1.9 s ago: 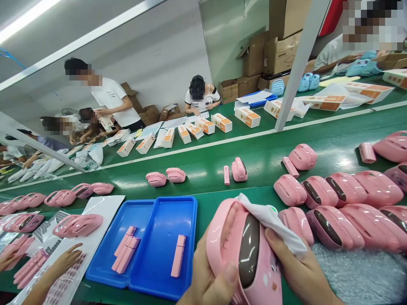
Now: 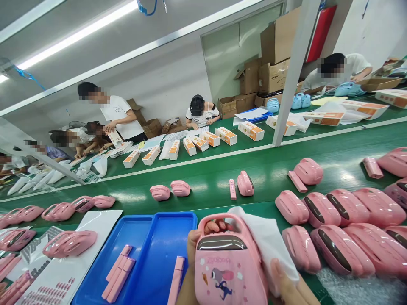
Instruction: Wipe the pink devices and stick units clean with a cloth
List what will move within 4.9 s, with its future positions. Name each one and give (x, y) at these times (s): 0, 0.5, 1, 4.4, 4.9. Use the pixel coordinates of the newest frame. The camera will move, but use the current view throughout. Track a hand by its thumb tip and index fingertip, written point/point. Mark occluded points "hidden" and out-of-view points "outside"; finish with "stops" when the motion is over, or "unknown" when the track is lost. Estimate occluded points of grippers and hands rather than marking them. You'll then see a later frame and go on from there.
white cloth: hidden hidden (259, 231) (228, 257) (234, 268)
pink device with handle: (228, 267) (226, 259) (239, 247) (213, 189) (213, 189)
pink stick unit: (176, 280) (176, 280) (176, 280) (214, 286) (212, 288)
left hand: (203, 227)/(212, 232) (208, 227)/(220, 216) unknown

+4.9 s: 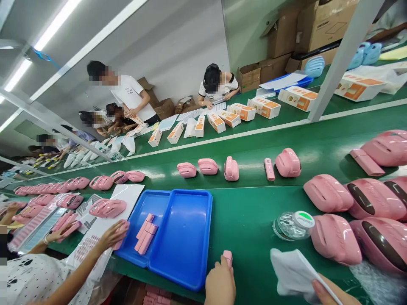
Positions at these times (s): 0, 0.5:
white cloth: (255, 251) (259, 259)
left hand: (226, 269)/(223, 258) (235, 255)/(230, 253)

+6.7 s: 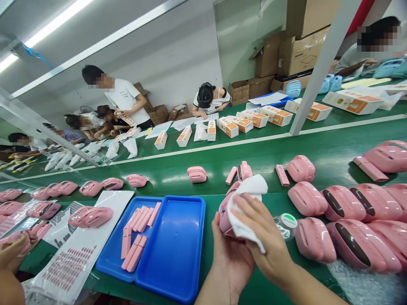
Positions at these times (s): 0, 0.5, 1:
white cloth: (247, 208) (256, 250) (286, 234)
right hand: (244, 231)/(232, 210) (239, 268)/(231, 244) (289, 236)/(279, 214)

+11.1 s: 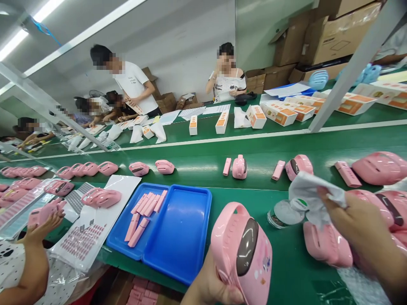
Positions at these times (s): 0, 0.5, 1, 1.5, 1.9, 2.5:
white cloth: (312, 195) (299, 229) (286, 222) (296, 228) (267, 267) (300, 233)
pink device with handle: (243, 254) (255, 254) (268, 253) (276, 261) stops
right hand: (317, 192)/(311, 200) (279, 257)/(258, 226) (282, 247)/(269, 216) (294, 238)/(275, 223) outside/(247, 285) (288, 229)/(275, 236)

